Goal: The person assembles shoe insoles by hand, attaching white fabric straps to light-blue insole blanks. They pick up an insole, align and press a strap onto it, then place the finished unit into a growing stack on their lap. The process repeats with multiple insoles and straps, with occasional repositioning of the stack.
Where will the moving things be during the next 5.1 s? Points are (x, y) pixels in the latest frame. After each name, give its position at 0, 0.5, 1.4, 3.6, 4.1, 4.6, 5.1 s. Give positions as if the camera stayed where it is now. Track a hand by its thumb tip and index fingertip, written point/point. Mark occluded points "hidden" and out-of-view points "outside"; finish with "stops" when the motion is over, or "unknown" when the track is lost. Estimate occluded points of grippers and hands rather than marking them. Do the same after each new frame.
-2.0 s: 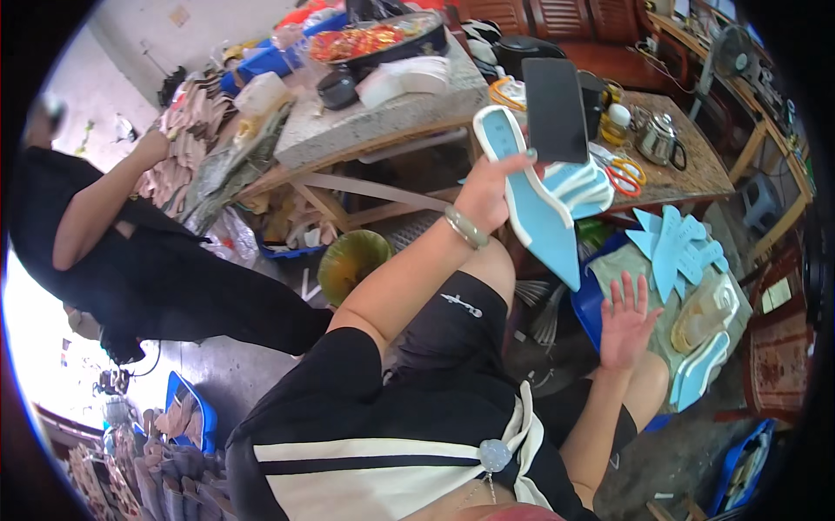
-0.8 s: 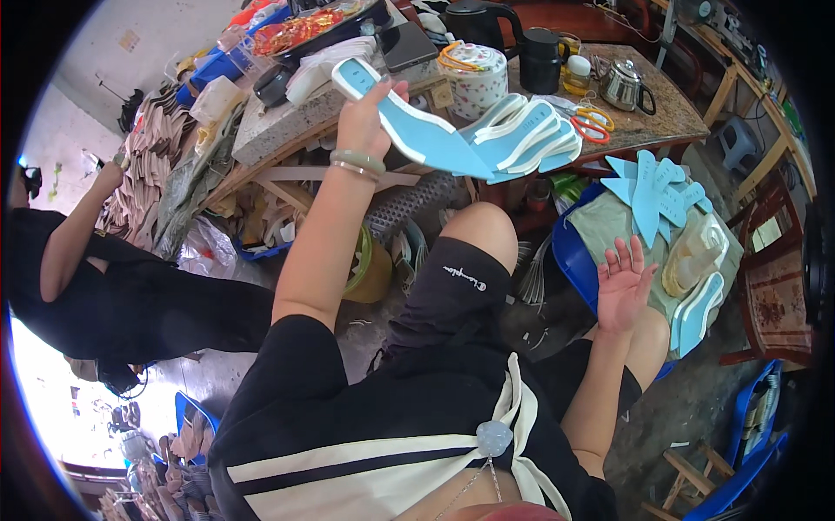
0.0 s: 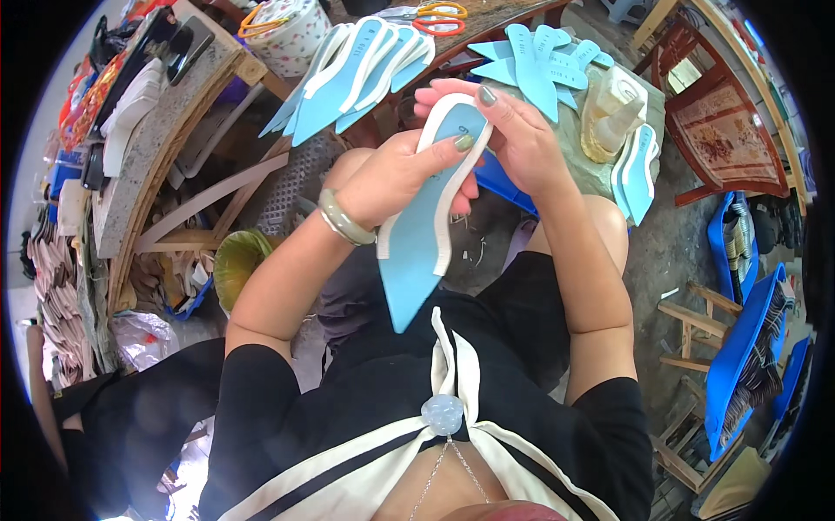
blue insole with white edging: (424, 208) (472, 185) (486, 203) (462, 149) (464, 148) (493, 194) (505, 177)
left hand: (467, 137)/(476, 163) (496, 95)/(516, 158) (528, 110)/(539, 150) (478, 164)/(496, 138) (480, 158)/(491, 128) (504, 120)/(511, 132) (492, 103)/(504, 116)
right hand: (489, 89)/(438, 86) (507, 123)/(486, 96) (538, 120)/(511, 118) (548, 132)/(526, 136) (532, 122)/(508, 121) (520, 121)/(511, 115) (509, 162)/(529, 125)

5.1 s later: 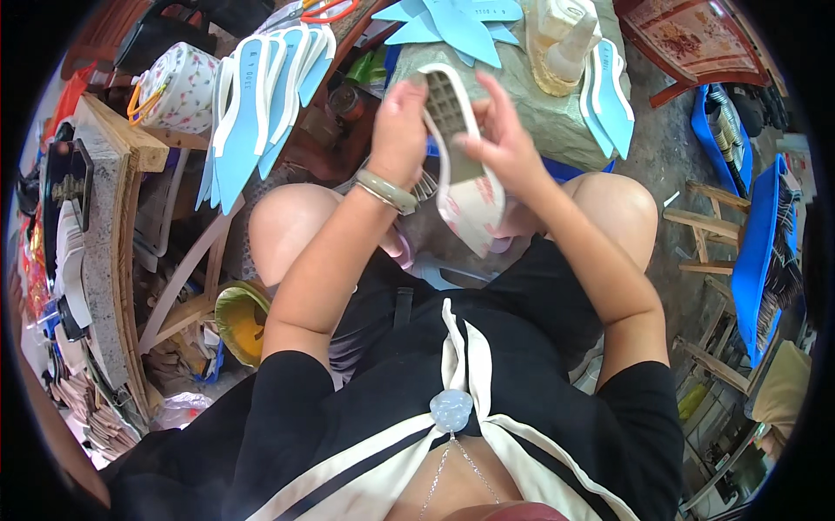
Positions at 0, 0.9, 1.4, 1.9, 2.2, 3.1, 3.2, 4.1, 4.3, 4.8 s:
blue insole with white edging: (459, 156) (606, 93) (599, 103) stops
thick tied bundle of white straps: hidden hidden hidden (336, 226) (338, 224) (255, 289) (234, 303) (257, 286) (276, 284) (262, 285)
left hand: (416, 77)/(436, 85) (390, 173)/(386, 157) (262, 259)/(249, 246) (332, 219)/(306, 230) (343, 206)/(313, 225) (225, 295)/(230, 275) (197, 310)/(202, 281) (220, 272)/(214, 253) (258, 262)/(228, 248) (235, 262)/(230, 248)
right hand: (458, 140)/(469, 85) (621, 127)/(615, 95) (543, 117)/(544, 88) (456, 146)/(445, 128) (477, 158)/(468, 144) (299, 272)/(275, 245) (291, 324)/(245, 275) (270, 258)/(250, 230) (273, 255)/(256, 227) (254, 298)/(228, 278)

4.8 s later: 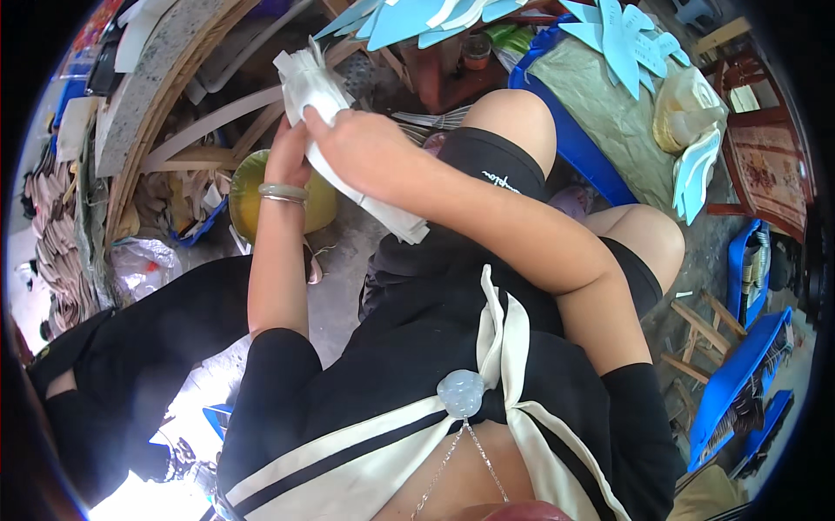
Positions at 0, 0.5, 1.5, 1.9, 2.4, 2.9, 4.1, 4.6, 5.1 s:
thick tied bundle of white straps: (342, 143) (351, 145) (404, 111) stops
small bunch of white straps: hidden hidden (490, 106) (517, 153) (533, 175) (548, 176) (540, 179) stops
single white strap: hidden hidden hidden hidden hidden (461, 141) (529, 166) (537, 181) (531, 191)
left hand: (316, 113)/(314, 99) (337, 111)/(346, 116) (367, 129)/(398, 166) (466, 96)/(493, 93) (441, 127)/(447, 116) (432, 122)/(437, 111) (502, 111)/(498, 96) (534, 135)/(540, 116) (539, 144)/(542, 129)
right hand: (335, 146)/(320, 111) (352, 166)/(337, 140) (500, 107)/(474, 97) (539, 171)/(515, 171) (620, 235)/(612, 228) (491, 163)/(490, 144) (536, 133)/(543, 122) (554, 131)/(553, 124) (552, 139)/(551, 137)

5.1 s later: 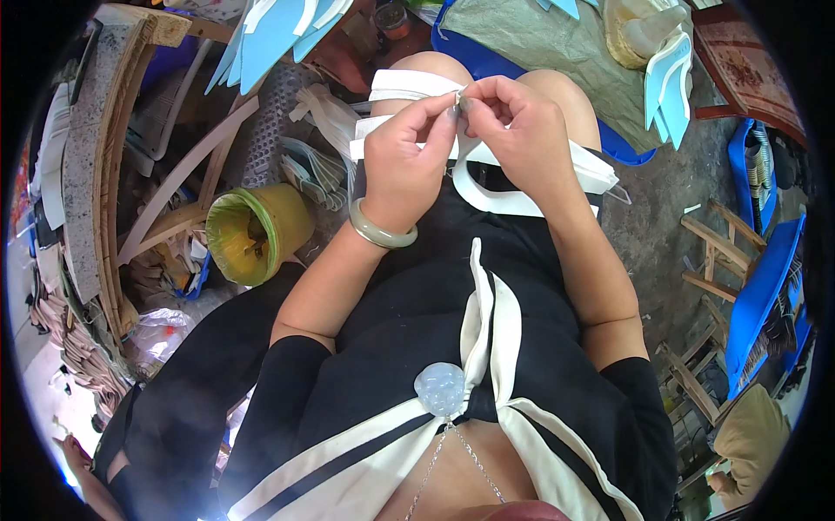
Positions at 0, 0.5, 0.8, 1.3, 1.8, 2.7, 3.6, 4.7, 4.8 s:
single white strap: (462, 176) (463, 175) (463, 174) (464, 175) (474, 176) (571, 34) (609, 21) (583, 72) (577, 71)
translucent backing strip: hidden hidden hidden hidden (480, 107) (608, 193) hidden hidden hidden
left hand: (453, 118)/(454, 98) (446, 103)/(454, 99) (449, 105)/(454, 92) (454, 115)/(458, 93) (427, 89)/(447, 90) outside unknown
right hand: (468, 107)/(468, 104) (470, 105)/(470, 102) (476, 102)/(469, 96) (479, 105)/(479, 101) (487, 104)/(481, 98) (621, 239)/(622, 245) outside (611, 105)/(618, 89) (596, 102)/(605, 85)

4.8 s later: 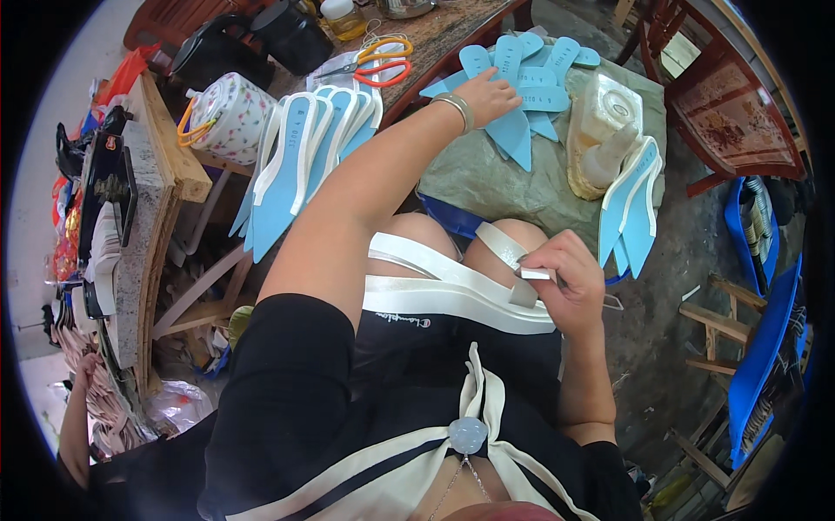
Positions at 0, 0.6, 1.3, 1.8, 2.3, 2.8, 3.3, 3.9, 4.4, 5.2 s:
single white strap: (506, 250) (511, 227) (494, 180) (511, 194) (520, 221) (525, 210) (530, 212) (525, 214) (523, 209) (539, 220)
light-blue insole blank: hidden hidden hidden (509, 92) (473, 149) (448, 151) (451, 161) (433, 160) (459, 153) (493, 129)
light-blue insole blank with grey grid underside: hidden hidden hidden hidden (515, 119) (481, 134) hidden hidden (437, 174) (523, 196)
left hand: (492, 106)/(516, 100) (474, 70)/(501, 64) (468, 82)/(488, 68) (466, 83)/(475, 69) (459, 184)/(460, 180) (440, 196)/(448, 189) (443, 199)/(452, 196) (431, 197)/(439, 192) (458, 226)/(449, 190) (483, 163)/(486, 164)
right hand: (526, 274)/(528, 263) (533, 181)/(529, 178) (510, 123)/(514, 119) (533, 125)/(539, 126) (524, 223)/(517, 215) (495, 151)/(503, 151) (496, 171)/(503, 175) (488, 171)/(498, 177) (517, 171)/(510, 171) (531, 193)/(528, 201)

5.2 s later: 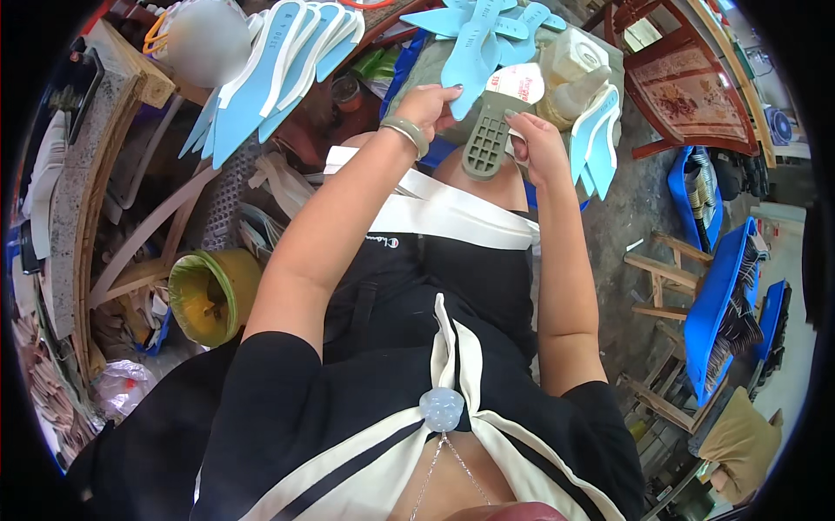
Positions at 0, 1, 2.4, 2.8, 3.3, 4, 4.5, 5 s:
single white strap: (514, 141) (512, 130) (528, 174) (503, 156) (523, 154) (511, 193) (428, 98) (409, 137)
light-blue insole blank: (472, 59) (508, 62) stops
light-blue insole blank with grey grid underside: (500, 117) (397, 103) (417, 109) (443, 126) (447, 123) (458, 160) (375, 122) (335, 128)
left hand: (460, 88)/(461, 90) (335, 54)/(429, 55) (393, 69)/(402, 61) (428, 95)/(432, 83) (439, 107)/(437, 81) (462, 151)/(454, 113) (320, 97)/(383, 28) (268, 117)/(370, 62)
right hand: (509, 115)/(504, 122) (512, 58)/(487, 54) (590, 138)/(593, 123) (515, 103)/(505, 92) (538, 116)/(529, 104) (512, 161)/(511, 152) (452, 111)/(426, 99) (436, 161)/(419, 150)

